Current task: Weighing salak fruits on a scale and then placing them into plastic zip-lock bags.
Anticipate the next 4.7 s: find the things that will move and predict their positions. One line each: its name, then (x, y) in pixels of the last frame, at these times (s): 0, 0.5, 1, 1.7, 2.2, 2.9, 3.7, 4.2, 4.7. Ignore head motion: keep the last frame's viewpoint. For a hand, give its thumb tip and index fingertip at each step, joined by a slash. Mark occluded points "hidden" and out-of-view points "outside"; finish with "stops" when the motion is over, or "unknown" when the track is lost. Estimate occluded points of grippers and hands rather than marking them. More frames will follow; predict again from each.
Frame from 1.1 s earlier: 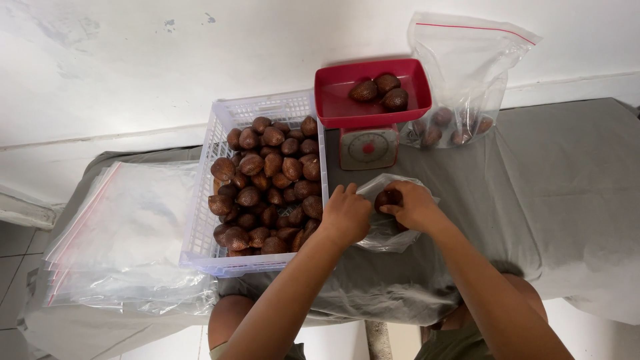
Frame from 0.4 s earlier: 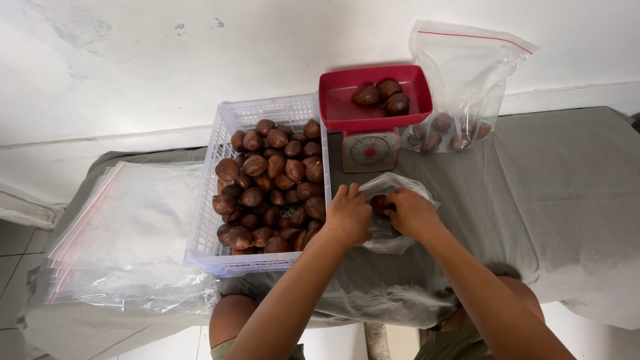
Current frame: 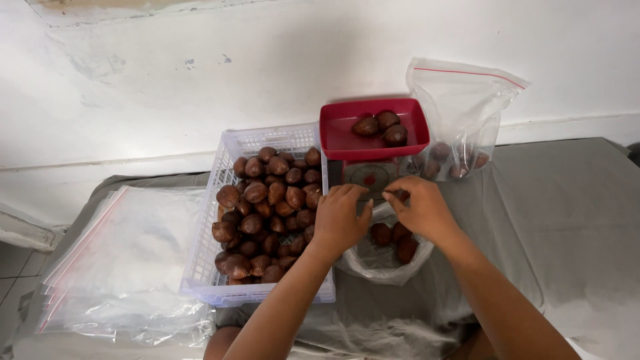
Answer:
brown salak fruit: (365, 126) (363, 126) (361, 127) (379, 191) (394, 242) (393, 251) stops
brown salak fruit: (387, 120) (387, 120) (387, 120) (387, 120) (387, 120) (387, 120) (387, 120) (378, 124) (366, 117)
left hand: (369, 206)/(367, 193) (360, 138)/(352, 141) (356, 141)/(353, 132) (366, 188)/(366, 198) (358, 258)/(354, 252) (372, 272)/(363, 247) (367, 165)/(370, 152) (377, 149)/(368, 141) (358, 129)/(362, 111)
right hand: (386, 193)/(387, 189) (371, 139)/(366, 113) (371, 138)/(363, 114) (375, 196)/(379, 176) (390, 246)/(390, 229) (402, 252)/(395, 238) (385, 156)/(382, 148) (378, 135)/(379, 111) (369, 132)/(364, 111)

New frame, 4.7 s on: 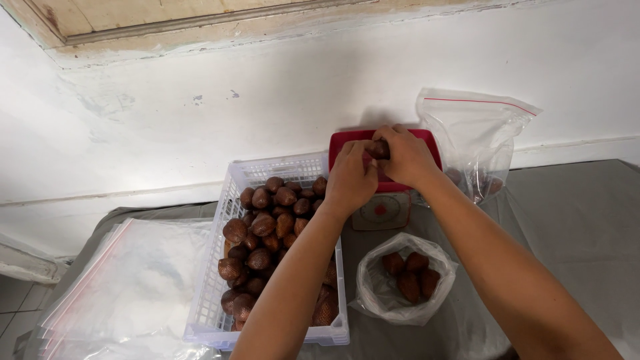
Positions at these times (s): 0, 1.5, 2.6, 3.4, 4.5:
brown salak fruit: (378, 149) (394, 291) stops
brown salak fruit: (408, 167) (408, 167) (408, 167) (390, 162) (398, 259)
left hand: (370, 162)/(373, 144) (378, 304)/(372, 274) (396, 249)/(394, 234) (386, 176)/(393, 156) (385, 259)/(379, 242)
right hand: (381, 163)/(375, 141) (393, 295)/(392, 277) (403, 232)/(398, 226) (398, 170)/(396, 160) (398, 264)/(402, 244)

